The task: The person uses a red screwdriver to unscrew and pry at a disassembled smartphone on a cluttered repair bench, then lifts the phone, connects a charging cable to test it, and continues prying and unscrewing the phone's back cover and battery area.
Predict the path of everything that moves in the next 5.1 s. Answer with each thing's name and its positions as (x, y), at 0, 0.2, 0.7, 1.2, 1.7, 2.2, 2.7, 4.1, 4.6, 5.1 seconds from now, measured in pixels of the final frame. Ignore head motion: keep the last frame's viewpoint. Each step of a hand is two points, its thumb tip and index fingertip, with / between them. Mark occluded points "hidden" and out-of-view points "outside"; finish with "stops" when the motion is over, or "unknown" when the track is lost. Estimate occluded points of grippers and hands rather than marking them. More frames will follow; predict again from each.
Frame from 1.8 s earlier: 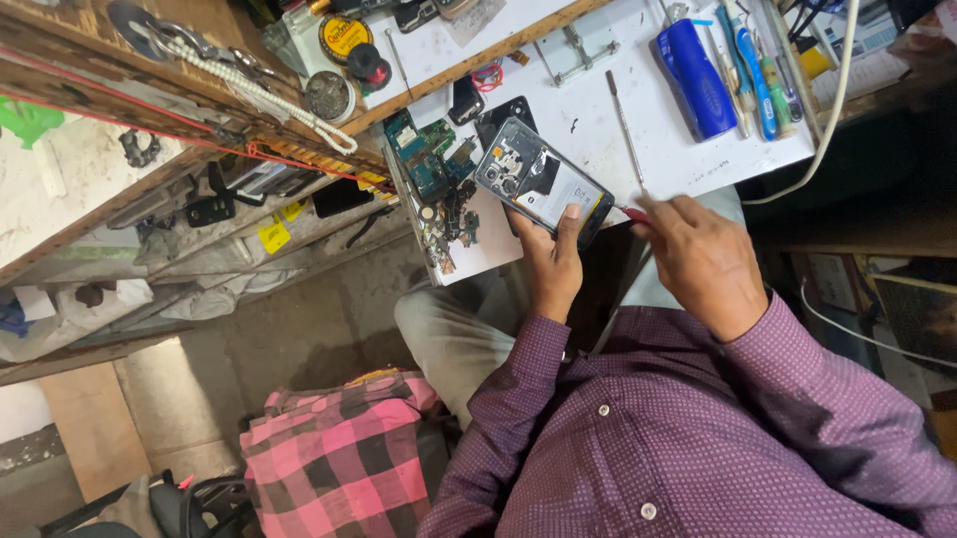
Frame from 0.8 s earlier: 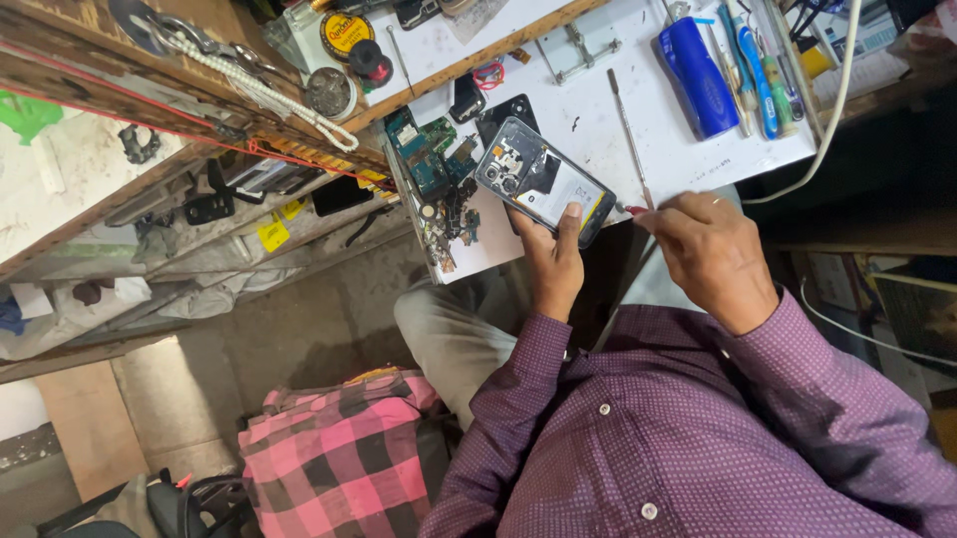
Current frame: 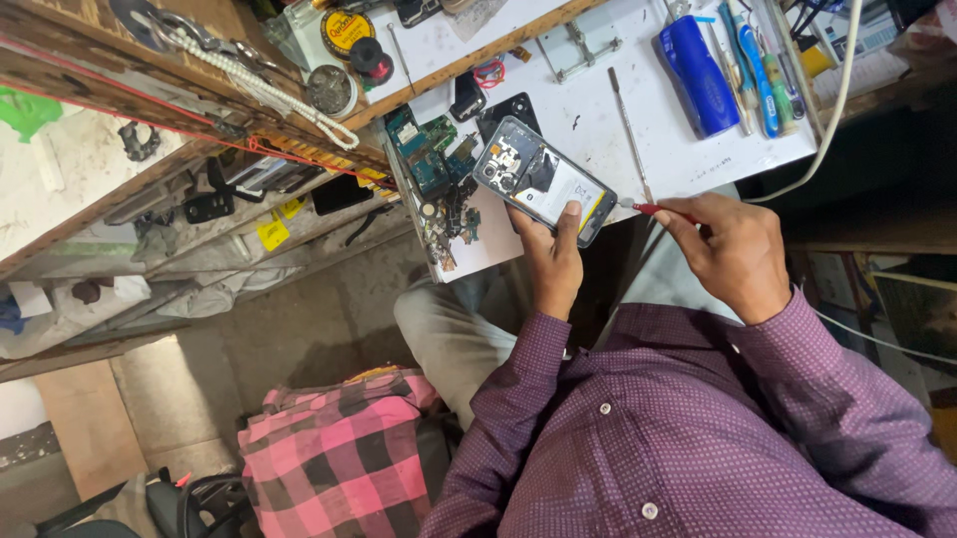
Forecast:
opened smartphone: (544, 181) (544, 181) (543, 181) (538, 183) (537, 185) (538, 187) (542, 186) (440, 183) (450, 184) (462, 185)
red screwdriver: (661, 211) (661, 212) (663, 211) (686, 193) (646, 223) (662, 221) (623, 225) (566, 160) (578, 130) (623, 157)
left hand: (572, 206)/(514, 180) (572, 206)/(513, 179) (571, 205)/(515, 180) (567, 206)/(526, 183) (564, 210)/(522, 183) (568, 210)/(526, 186) (572, 215)/(529, 189) (467, 207)/(438, 186) (476, 207)/(442, 183) (484, 206)/(460, 183)
right hand: (659, 217)/(659, 202) (656, 222)/(663, 196) (662, 219)/(665, 203) (678, 205)/(679, 183) (643, 229)/(638, 211) (640, 221)/(647, 203) (619, 220)/(618, 203) (558, 168)/(561, 158) (575, 137)/(563, 131) (627, 164)/(605, 133)

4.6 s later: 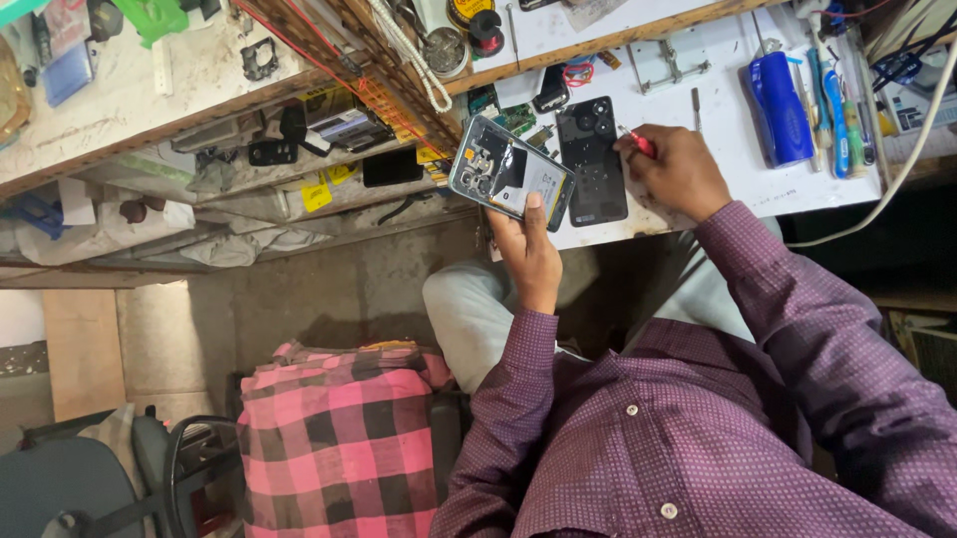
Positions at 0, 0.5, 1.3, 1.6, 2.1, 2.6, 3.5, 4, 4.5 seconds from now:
opened smartphone: (511, 173) (522, 177) (544, 181) (551, 180) (554, 182) (542, 177) (511, 183) (542, 186) (569, 192)
red screwdriver: (644, 145) (688, 175) (685, 165) (685, 165) (685, 165) (685, 165) (685, 165) (685, 165) (665, 150)
left hand: (532, 199)/(502, 172) (540, 201)/(519, 176) (561, 207)/(543, 182) (570, 209)/(553, 184) (574, 208)/(555, 181) (566, 205)/(538, 179) (533, 208)/(499, 185) (560, 207)/(533, 182) (584, 210)/(563, 189)
right hand: (636, 155)/(624, 147) (684, 186)/(669, 153) (620, 206)/(640, 163) (619, 203)/(638, 161) (618, 204)/(620, 173) (606, 220)/(595, 185) (624, 143)/(619, 112) (695, 180)/(709, 164) (672, 168)/(661, 137)

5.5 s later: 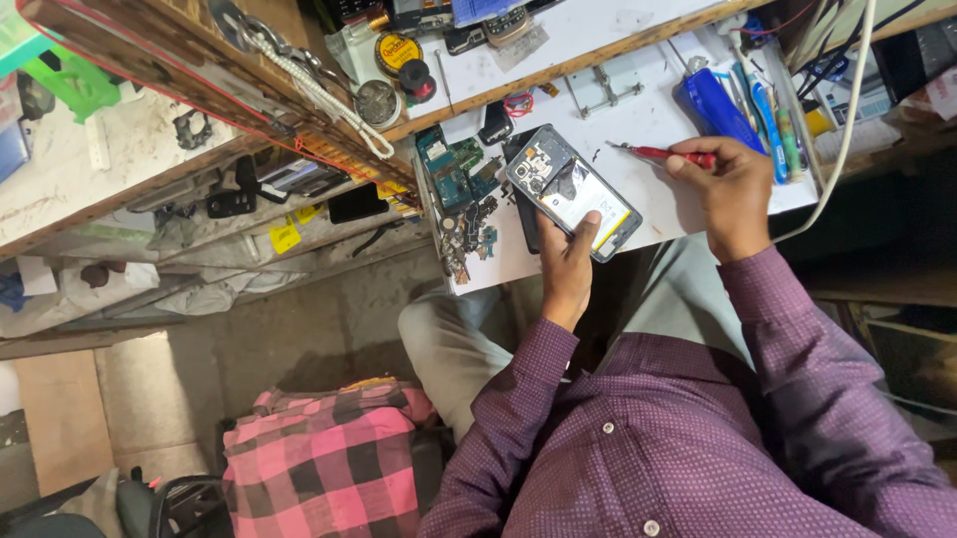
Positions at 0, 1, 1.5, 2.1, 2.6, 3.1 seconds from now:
red screwdriver: (664, 154) (656, 136) (689, 166) (689, 242) (697, 246) (675, 264)
right hand: (673, 160)/(678, 148) (673, 142)/(661, 167) (698, 179)/(699, 169) (691, 252)/(697, 239) (705, 249)/(707, 246) (682, 268)/(684, 264)

